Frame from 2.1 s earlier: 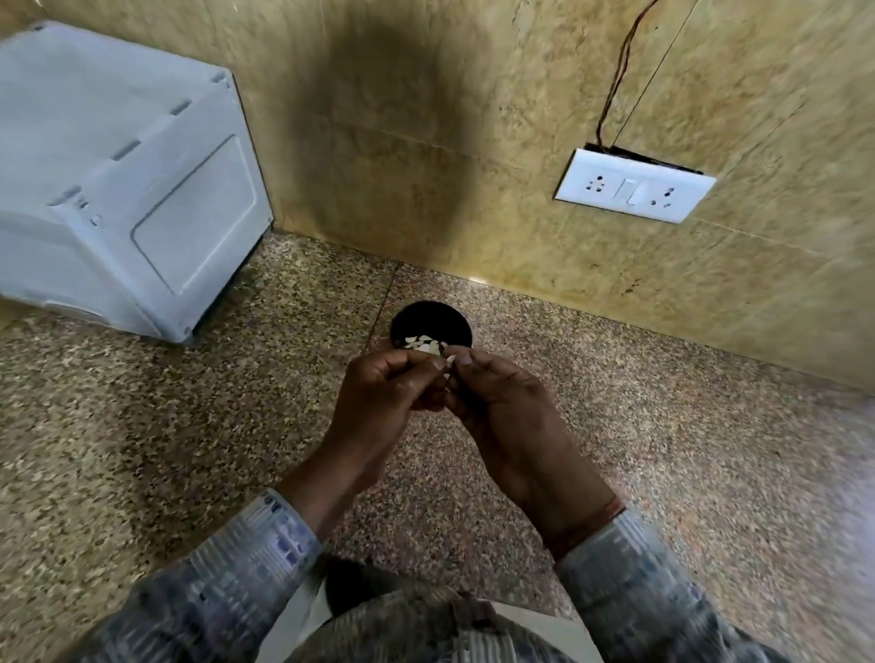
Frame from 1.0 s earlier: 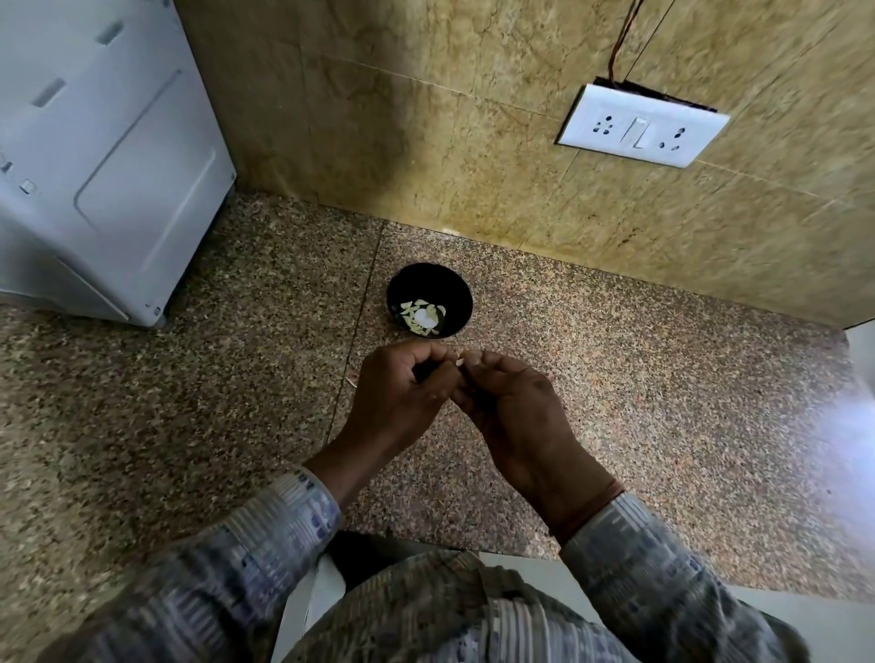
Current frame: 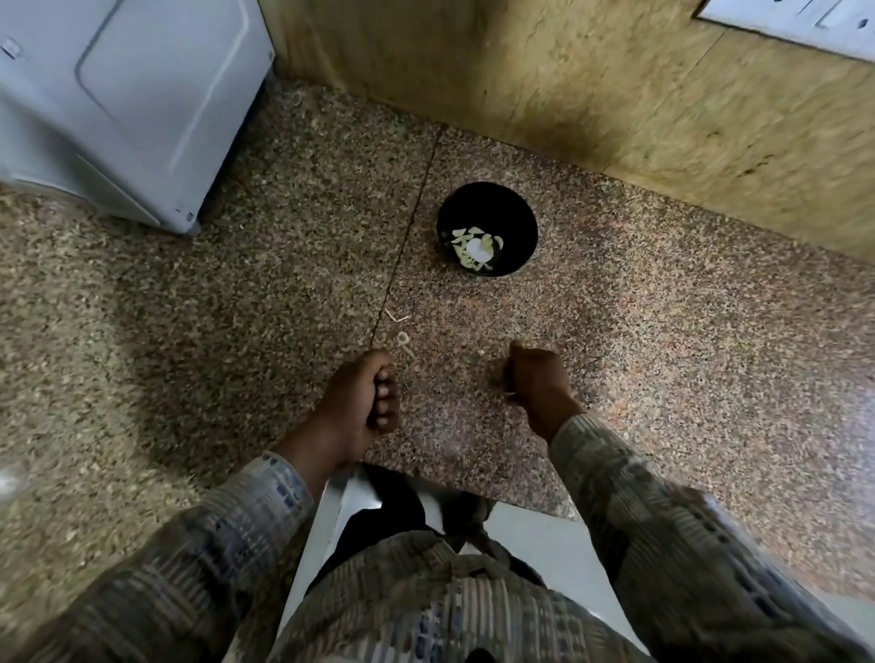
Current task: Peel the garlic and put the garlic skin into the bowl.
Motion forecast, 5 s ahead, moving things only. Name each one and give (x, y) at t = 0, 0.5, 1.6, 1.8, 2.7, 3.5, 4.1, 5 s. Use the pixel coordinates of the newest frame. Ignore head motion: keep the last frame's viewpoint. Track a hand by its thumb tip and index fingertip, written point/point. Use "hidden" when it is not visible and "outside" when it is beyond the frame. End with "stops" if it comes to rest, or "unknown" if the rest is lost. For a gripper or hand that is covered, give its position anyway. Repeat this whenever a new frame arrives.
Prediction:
bunch of garlic skins and stem: (401, 334) (401, 334) (401, 334) (401, 334) (401, 334) (424, 381) (447, 398) (447, 398)
small sliver of garlic skin: (513, 343) hidden (482, 331) stops
left hand: (395, 360)/(385, 378) (414, 391)/(428, 388) (434, 392)/(449, 371) (429, 387)/(442, 348) (412, 369)/(403, 340) (397, 367)/(382, 336) (403, 369)/(393, 338) (412, 372)/(404, 344)
right hand: (509, 342)/(505, 376) (490, 356)/(489, 363) (497, 384)/(515, 353) (482, 401)/(503, 362) (462, 428)/(482, 383) (417, 376)/(401, 331) (484, 412)/(468, 366) (482, 421)/(528, 389)

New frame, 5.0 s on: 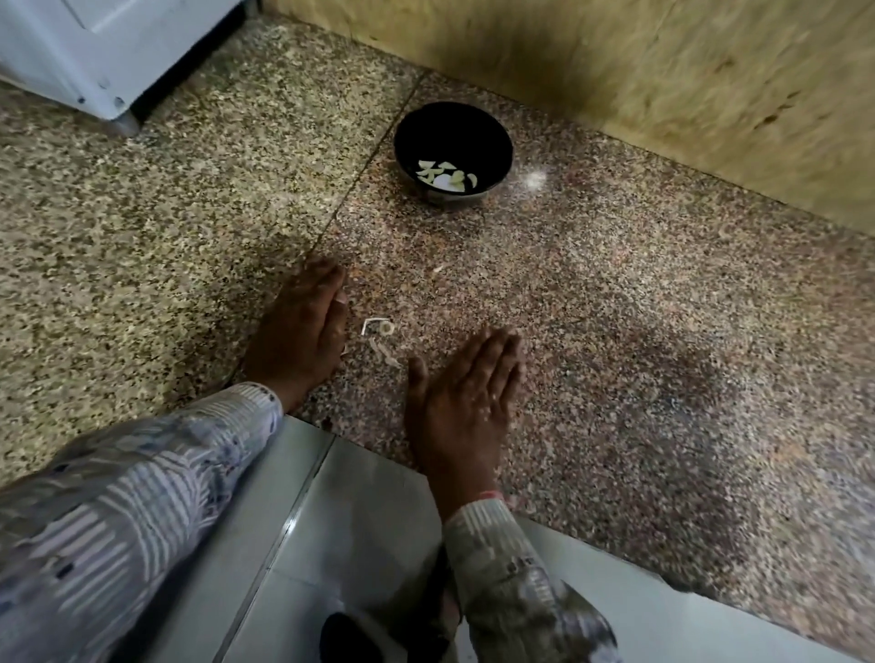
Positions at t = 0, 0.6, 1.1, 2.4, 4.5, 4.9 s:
left hand: (341, 296)/(340, 270) (347, 299)/(348, 272) (366, 306)/(344, 265) (387, 334)/(389, 303) unknown
right hand: (419, 363)/(487, 337) (435, 360)/(500, 321) (398, 348)/(458, 314) (420, 353)/(455, 316) unknown

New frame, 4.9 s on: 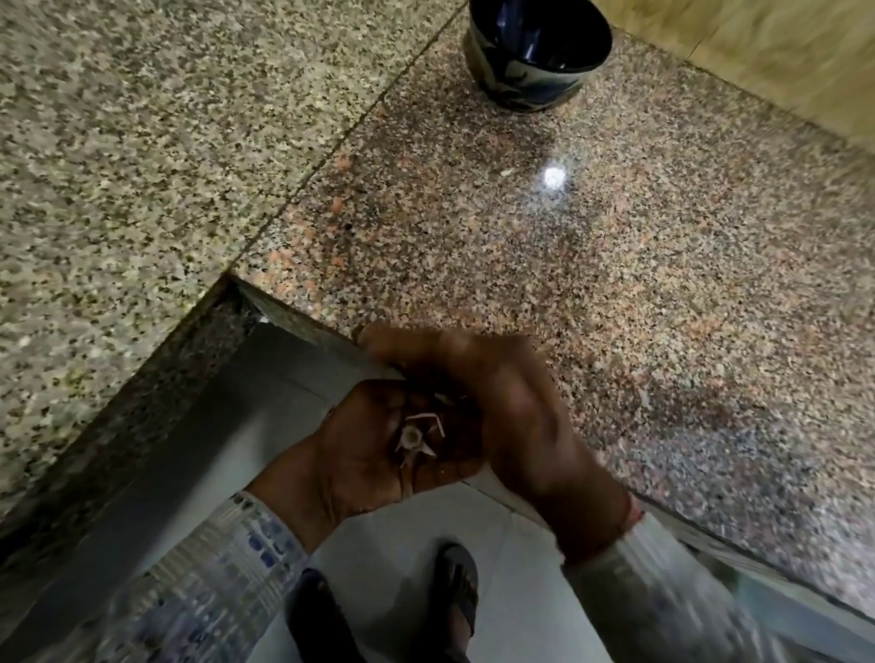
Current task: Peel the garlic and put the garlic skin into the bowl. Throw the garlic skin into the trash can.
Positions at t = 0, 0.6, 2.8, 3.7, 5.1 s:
bunch of garlic skins and stem: hidden (419, 442) (425, 444) outside hidden

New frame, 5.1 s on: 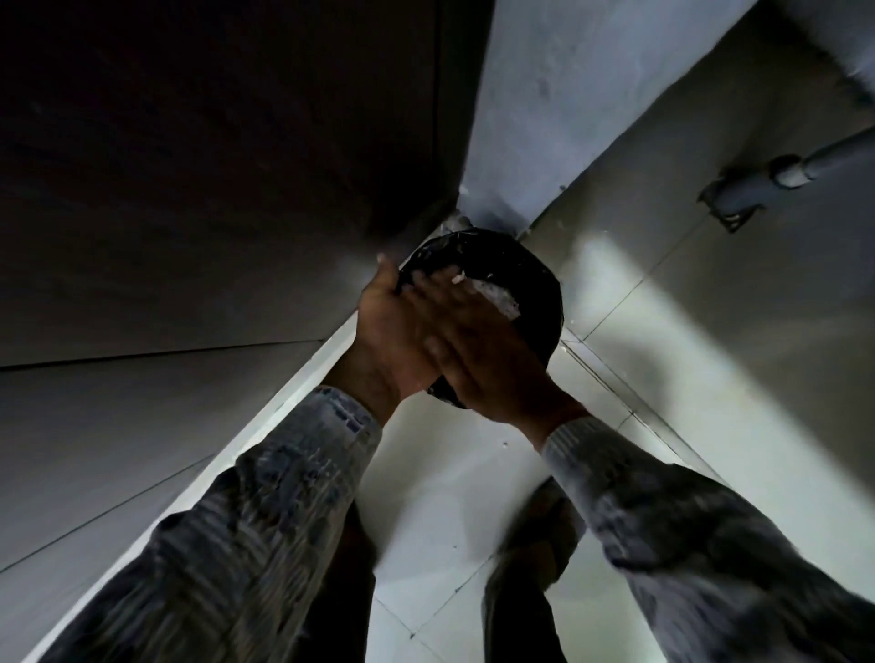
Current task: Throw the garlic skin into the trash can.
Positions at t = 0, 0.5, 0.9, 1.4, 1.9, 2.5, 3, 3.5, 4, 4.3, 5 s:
left hand: (382, 266)/(461, 277) (366, 316)/(428, 289) (366, 306)/(423, 270) unknown
right hand: (452, 314)/(445, 276) (487, 262)/(492, 244) (469, 302)/(465, 308) unknown

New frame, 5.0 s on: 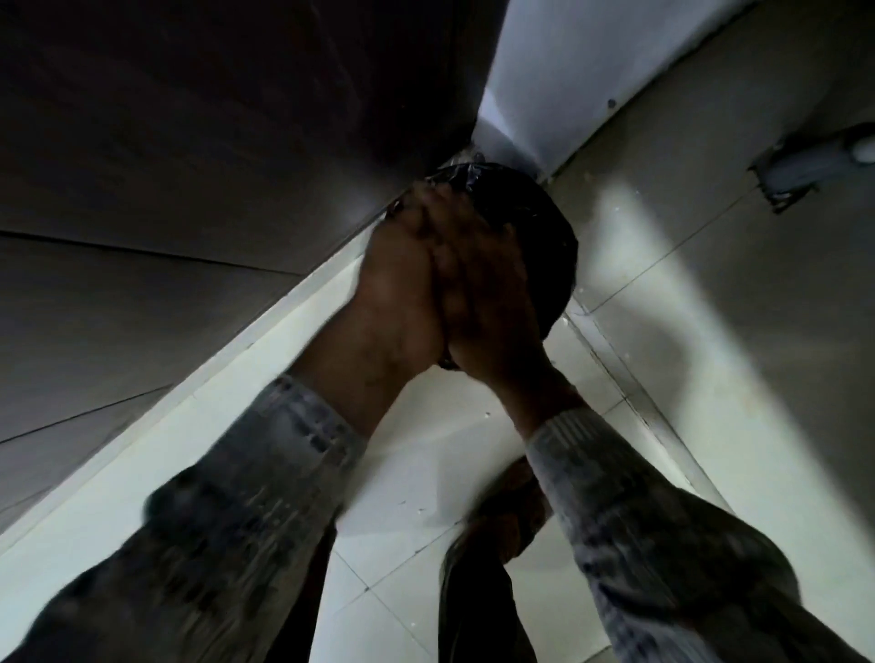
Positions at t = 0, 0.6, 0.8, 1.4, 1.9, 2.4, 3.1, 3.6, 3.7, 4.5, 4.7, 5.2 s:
left hand: (410, 177)/(508, 212) (453, 199)/(481, 187) (482, 218)/(499, 185) (474, 186)/(498, 155) (413, 188)/(440, 187) (442, 377)/(483, 195) unknown
right hand: (452, 231)/(459, 196) (469, 216)/(460, 211) (508, 186)/(463, 191) (488, 180)/(471, 172) (470, 245)/(470, 204) (465, 333)/(522, 172) unknown

